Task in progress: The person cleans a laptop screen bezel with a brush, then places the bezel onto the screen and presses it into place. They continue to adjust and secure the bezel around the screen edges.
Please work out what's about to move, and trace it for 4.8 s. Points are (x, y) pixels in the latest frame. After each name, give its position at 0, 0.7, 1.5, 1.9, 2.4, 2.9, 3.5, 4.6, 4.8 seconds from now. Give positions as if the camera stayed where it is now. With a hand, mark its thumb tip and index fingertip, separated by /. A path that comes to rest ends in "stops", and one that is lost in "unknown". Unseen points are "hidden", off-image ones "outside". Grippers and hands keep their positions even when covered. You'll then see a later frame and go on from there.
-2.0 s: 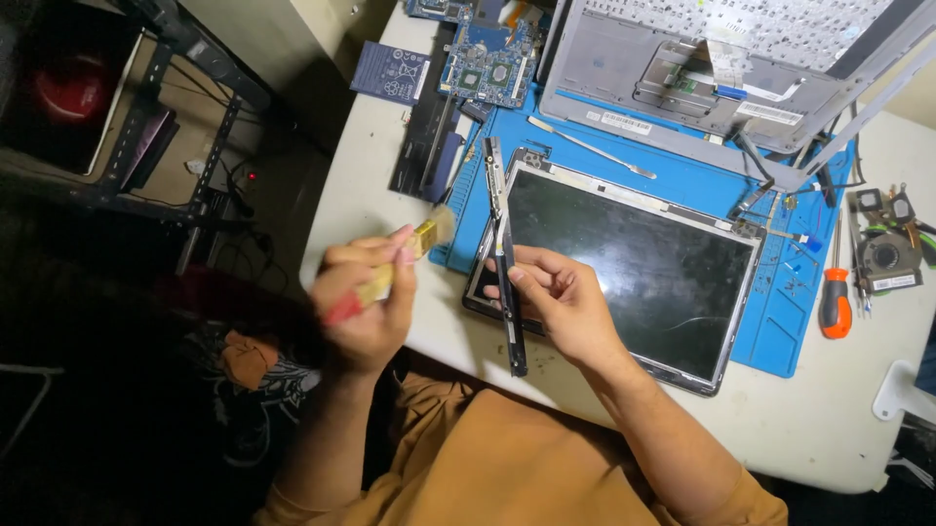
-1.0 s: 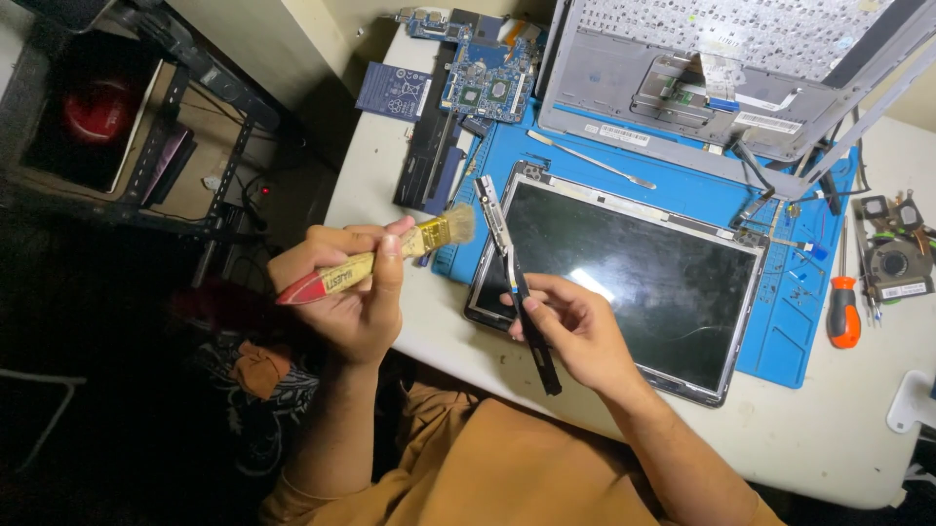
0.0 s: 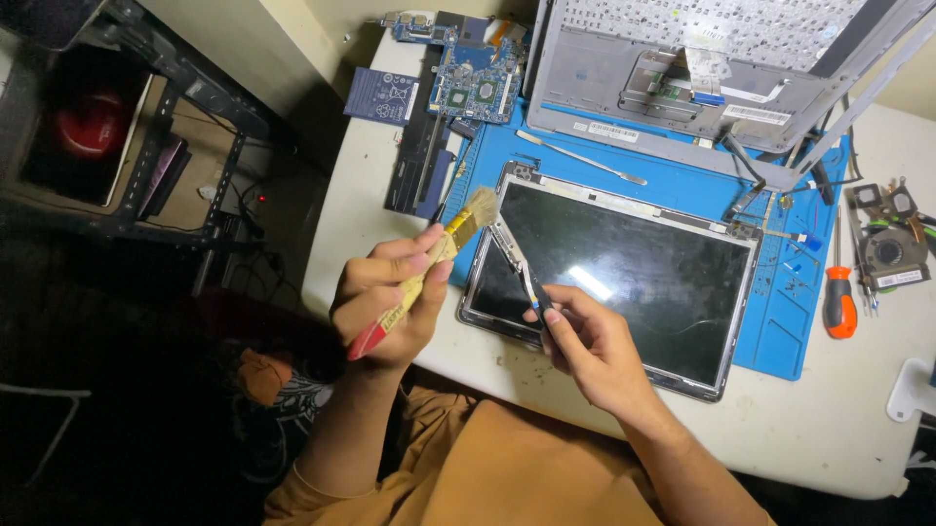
paintbrush with red-tipped wooden handle: (423, 272) (426, 254) (495, 279) (512, 294) (535, 298) (542, 331) (550, 347) (506, 264) (472, 225)
long black bezel strip with ribbon cable: (534, 292) (541, 290) (570, 245) (590, 237) (582, 234) (607, 224) (627, 211) (574, 281) (574, 295)
left hand: (455, 266)/(401, 291) (449, 251)/(411, 272) (514, 269)/(470, 267) (537, 287)/(494, 280) (561, 298)/(524, 287) (568, 332)/(525, 313) (579, 353)/(542, 333) (528, 259)/(477, 246) (500, 215)/(447, 218)
right hand: (553, 311)/(526, 295) (564, 312)/(537, 293) (582, 270)/(562, 240) (598, 259)/(584, 225) (592, 261)/(577, 228) (614, 247)/(604, 212) (636, 240)/(623, 204) (592, 295)/(546, 287) (587, 302)/(548, 301)

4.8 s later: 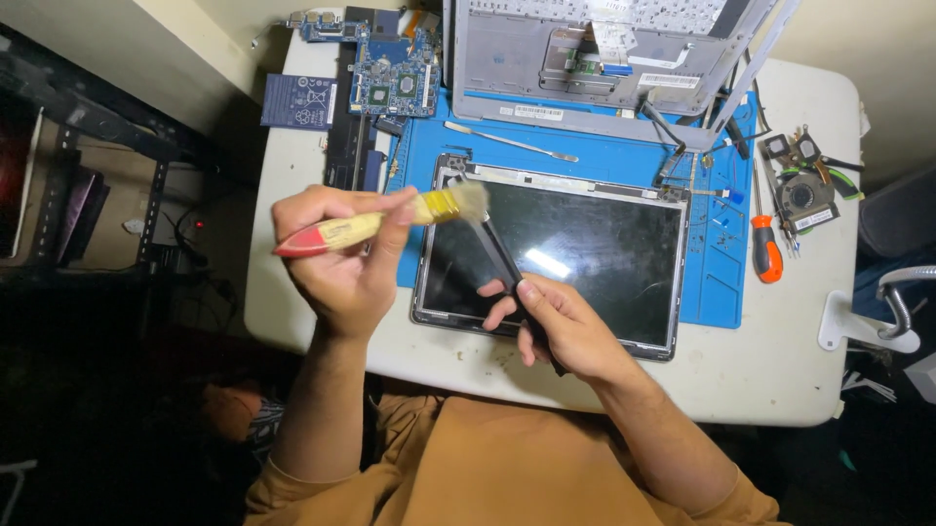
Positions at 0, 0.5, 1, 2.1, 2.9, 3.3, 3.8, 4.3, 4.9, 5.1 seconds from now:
paintbrush with red-tipped wooden handle: (383, 222) (434, 281) (464, 295) (458, 295) (465, 302) (464, 301) (467, 300) (470, 301) (383, 294) (435, 315)
long black bezel strip with ribbon cable: (512, 278) (559, 268) (548, 281) (530, 281) (530, 295) (533, 297) (535, 295) (538, 294) (569, 275) (551, 285)
left hand: (411, 208)/(356, 218) (484, 250)/(463, 228) (489, 243)/(489, 243) (502, 251)/(492, 243) (495, 281)/(484, 265) (494, 286)/(470, 269) (497, 284)/(479, 265) (498, 283)/(490, 262) (281, 305)/(385, 283) (368, 328)/(459, 311)
right hand: (524, 282)/(488, 287) (569, 286)/(549, 258) (558, 291)/(563, 257) (526, 303)/(526, 264) (541, 317)/(550, 282) (540, 320)/(552, 284) (541, 320)/(552, 284) (545, 320)/(542, 282) (583, 289)/(544, 265) (567, 291)/(518, 272)

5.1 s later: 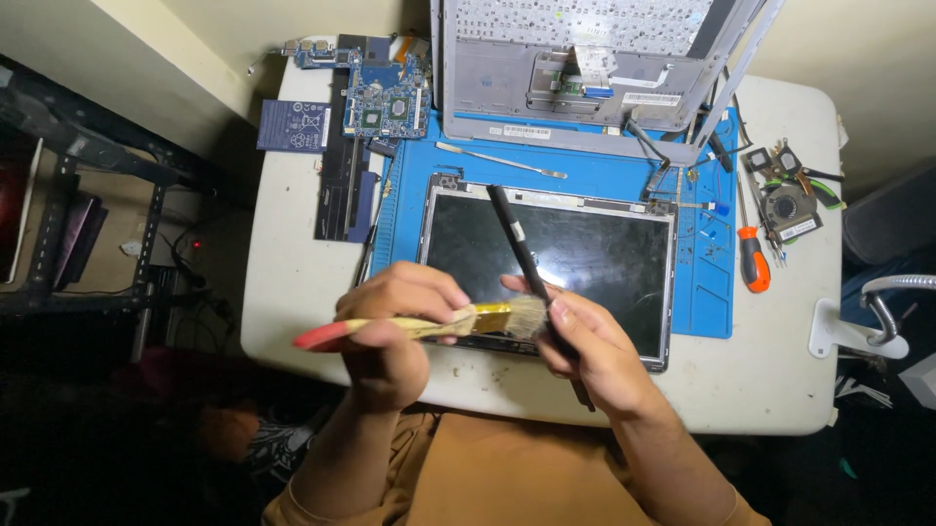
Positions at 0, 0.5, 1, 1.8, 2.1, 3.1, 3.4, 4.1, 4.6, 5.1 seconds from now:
paintbrush with red-tipped wooden handle: (424, 326) (403, 247) (367, 267) (403, 253) (392, 274) stops
long black bezel strip with ribbon cable: (541, 295) (542, 306) (573, 297) (625, 236) (584, 223) (543, 219) (543, 211) (548, 184) (560, 147) (543, 200)
left hand: (358, 339)/(450, 322) (409, 260)/(418, 239) (369, 281)/(383, 264) (375, 293)/(413, 260) (421, 270)/(426, 234) (451, 202)/(448, 179) (440, 191)/(445, 174) (461, 186)/(429, 149) (563, 240)/(563, 204) (484, 209)/(503, 196)
right hand: (557, 301)/(509, 283) (552, 296)/(507, 295) (584, 289)/(545, 287) (623, 244)/(614, 228) (604, 239)/(585, 226) (638, 228)/(643, 204) (643, 228)/(652, 199) (649, 224)/(661, 215) (562, 263)/(567, 250) (717, 265)/(724, 231)

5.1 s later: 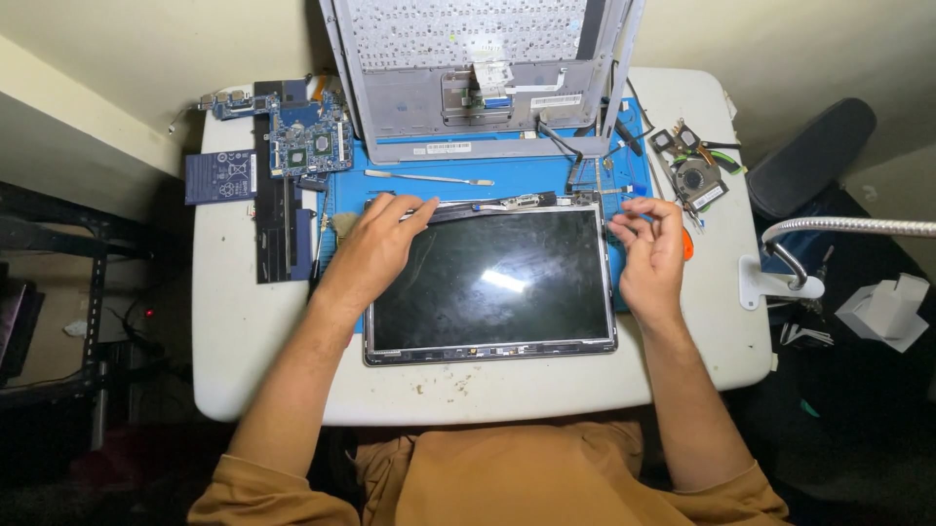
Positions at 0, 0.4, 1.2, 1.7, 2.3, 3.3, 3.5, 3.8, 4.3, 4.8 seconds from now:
long black bezel strip with ribbon cable: (471, 207) (483, 204) (490, 202) (463, 204) stops
left hand: (417, 225)/(433, 210) (424, 212)/(443, 201) (438, 210)/(456, 205) (383, 176)/(383, 156) (382, 189)/(388, 189) stops
right hand: (639, 241)/(637, 209) (623, 237)/(611, 229) (599, 239)/(588, 237) (478, 224)/(470, 202) (417, 208)/(411, 205) (416, 204)/(406, 205) (419, 204)/(408, 201) (406, 199)/(400, 195) stops

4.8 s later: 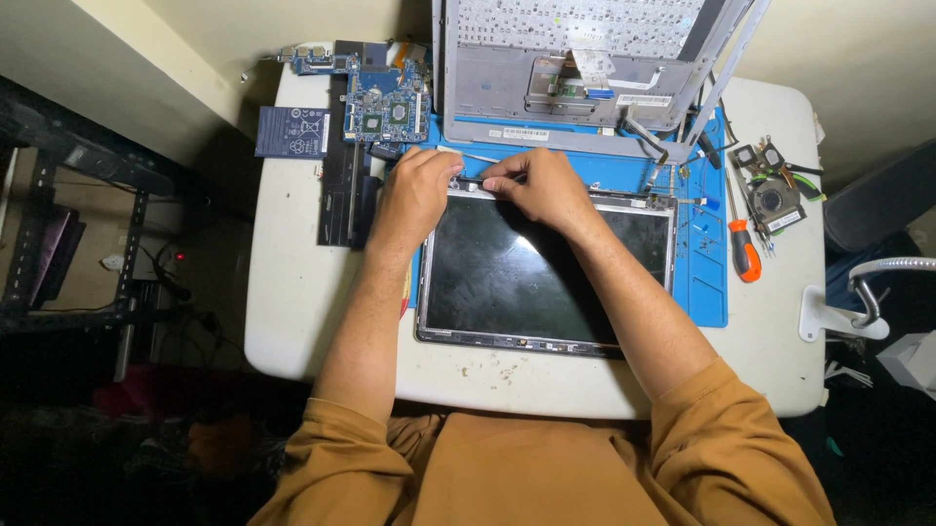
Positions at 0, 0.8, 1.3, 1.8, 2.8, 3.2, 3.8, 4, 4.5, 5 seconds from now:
long black bezel strip with ribbon cable: (544, 191) (567, 187) (585, 195) (604, 201) (609, 208) (610, 214) (580, 191) (566, 189) (565, 190) (575, 178)
laptop screen panel: (547, 270) (545, 274) (552, 277) (569, 280) stops
left hand: (457, 165)/(463, 165) (458, 170)/(459, 168) (464, 175)/(464, 166) (500, 227)/(521, 216) (518, 245)/(528, 231) (531, 261)/(542, 244) (497, 184)/(513, 182) (482, 178)/(508, 178) (491, 178)/(511, 176) (509, 165)/(527, 158)
right hand: (485, 182)/(482, 176) (498, 191)/(496, 193) (507, 223)/(501, 215) (523, 232)/(518, 229) (592, 229)/(582, 218) (588, 230)/(583, 237) (664, 205)/(671, 190) (655, 202)/(654, 190) (653, 192)/(648, 194) (662, 187)/(653, 189)

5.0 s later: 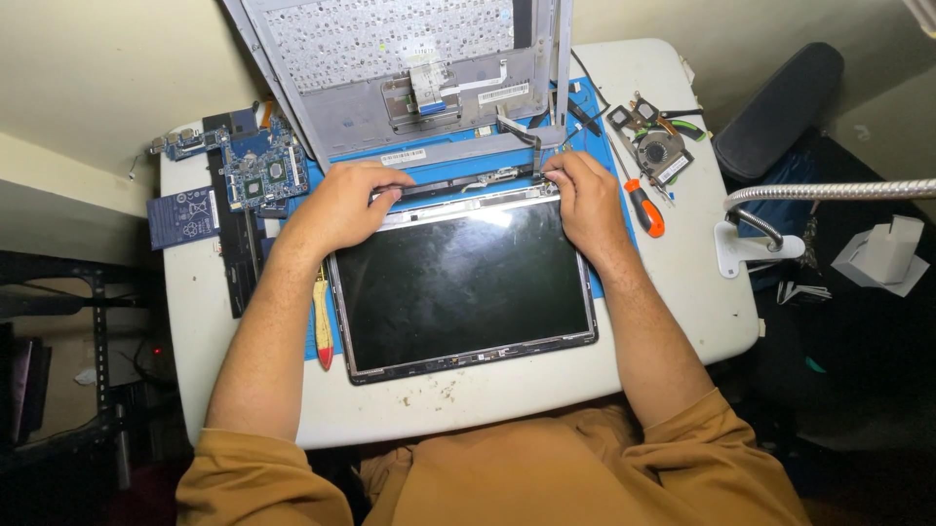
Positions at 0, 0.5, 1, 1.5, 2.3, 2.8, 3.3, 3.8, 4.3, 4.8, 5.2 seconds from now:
long black bezel strip with ribbon cable: (462, 183) (461, 186) (463, 193) (461, 194) (454, 194) (434, 200) (442, 197) (447, 197) (439, 199) stops
laptop screen panel: (461, 282) (460, 280) (461, 282) (457, 282) (449, 276) (433, 281) (443, 279) (445, 278) (441, 282) stops
left hand: (393, 188)/(410, 177) (390, 192)/(412, 179) (401, 206)/(417, 190) (401, 207)/(415, 194) (393, 221)/(390, 173) (338, 222)/(341, 213) (332, 218)/(348, 216) (338, 216)/(350, 218) (335, 211)/(337, 196) (336, 223)/(345, 201) (343, 222)/(352, 202)
right hand: (549, 168)/(543, 172) (551, 164)/(545, 169) (551, 164)/(545, 168) (550, 164)/(542, 166) (550, 170)/(544, 163) (549, 167)/(542, 163) (551, 166)/(544, 164) (552, 166)/(547, 163) (540, 163)/(546, 164) (528, 180)/(536, 162) (527, 181)/(532, 162)

